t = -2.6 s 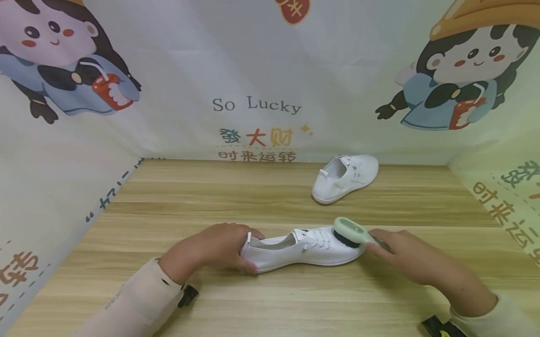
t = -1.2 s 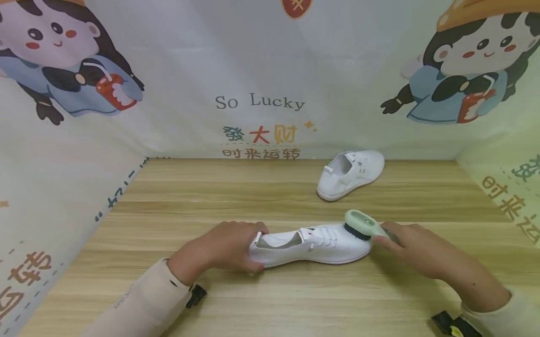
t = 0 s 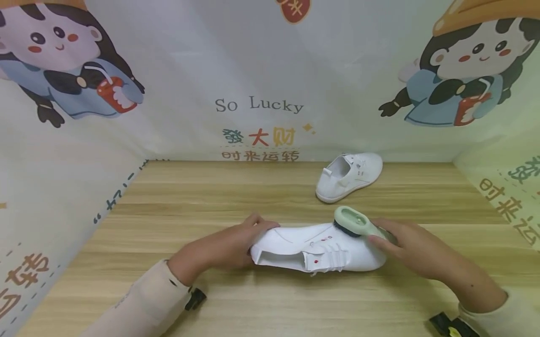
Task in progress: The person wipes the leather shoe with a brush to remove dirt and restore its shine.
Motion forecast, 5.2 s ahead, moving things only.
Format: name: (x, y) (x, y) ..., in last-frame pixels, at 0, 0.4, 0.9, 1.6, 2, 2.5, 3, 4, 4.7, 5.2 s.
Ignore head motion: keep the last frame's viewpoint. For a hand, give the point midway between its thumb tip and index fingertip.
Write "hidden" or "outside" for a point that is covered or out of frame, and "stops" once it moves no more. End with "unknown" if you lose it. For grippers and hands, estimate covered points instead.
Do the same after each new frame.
white leather shoe: (316, 247) (318, 247) (318, 248) (317, 244) (316, 246) (317, 250) (315, 256) (315, 257) (312, 262) (311, 260)
pale green shoe brush: (360, 225) (361, 224) (360, 225) (361, 219) (360, 222) (359, 225) (358, 229) (334, 234) (308, 247) (337, 247)
left hand: (263, 236) (266, 242) (265, 247) (265, 235) (262, 229) stops
right hand: (354, 223) (354, 224) (354, 224) (354, 219) (352, 219) (352, 222) (350, 225) (328, 229) (305, 239) (330, 239)

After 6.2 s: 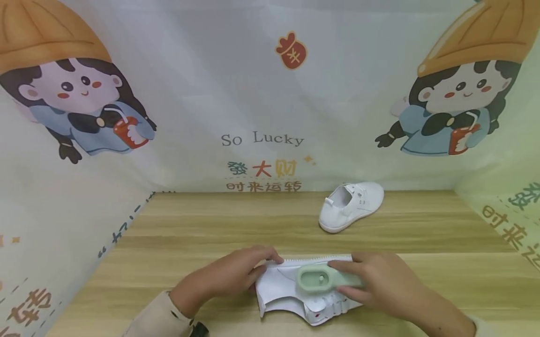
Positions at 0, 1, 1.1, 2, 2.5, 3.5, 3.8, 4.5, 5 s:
pale green shoe brush: (327, 278) (318, 279) (322, 278) (330, 274) (317, 279) (324, 275) (323, 276) (333, 273) (341, 272)
right hand: (322, 269) (313, 271) (316, 270) (328, 266) (317, 271) (322, 268) (322, 269) (331, 265) (339, 266)

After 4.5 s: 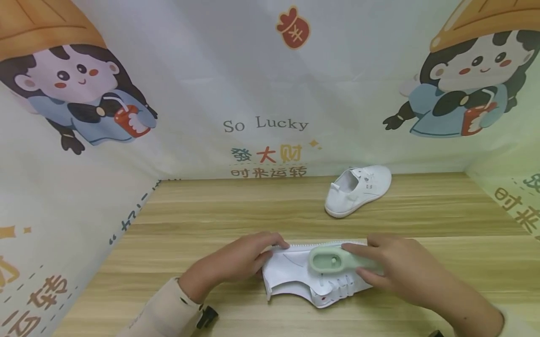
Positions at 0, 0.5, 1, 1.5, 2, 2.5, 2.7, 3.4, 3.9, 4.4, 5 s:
pale green shoe brush: (338, 260) (347, 259) (344, 261) (328, 268) (346, 261) (343, 260) (333, 263) (330, 265) (352, 257) (363, 253) (340, 261)
right hand: (337, 253) (344, 253) (342, 254) (325, 259) (343, 253) (340, 254) (330, 256) (327, 258) (350, 252) (359, 250) (337, 255)

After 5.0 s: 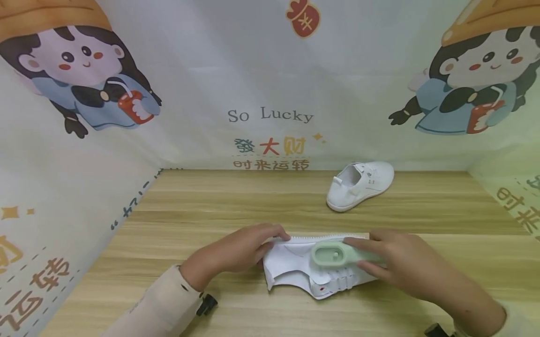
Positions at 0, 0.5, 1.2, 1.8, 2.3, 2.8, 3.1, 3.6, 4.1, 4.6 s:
pale green shoe brush: (342, 254) (327, 259) (358, 250) (350, 252) (331, 257) (343, 254) (351, 251) (343, 254) (360, 251) (359, 251)
right hand: (338, 248) (324, 251) (354, 243) (347, 244) (329, 249) (341, 247) (349, 244) (340, 246) (358, 242) (357, 243)

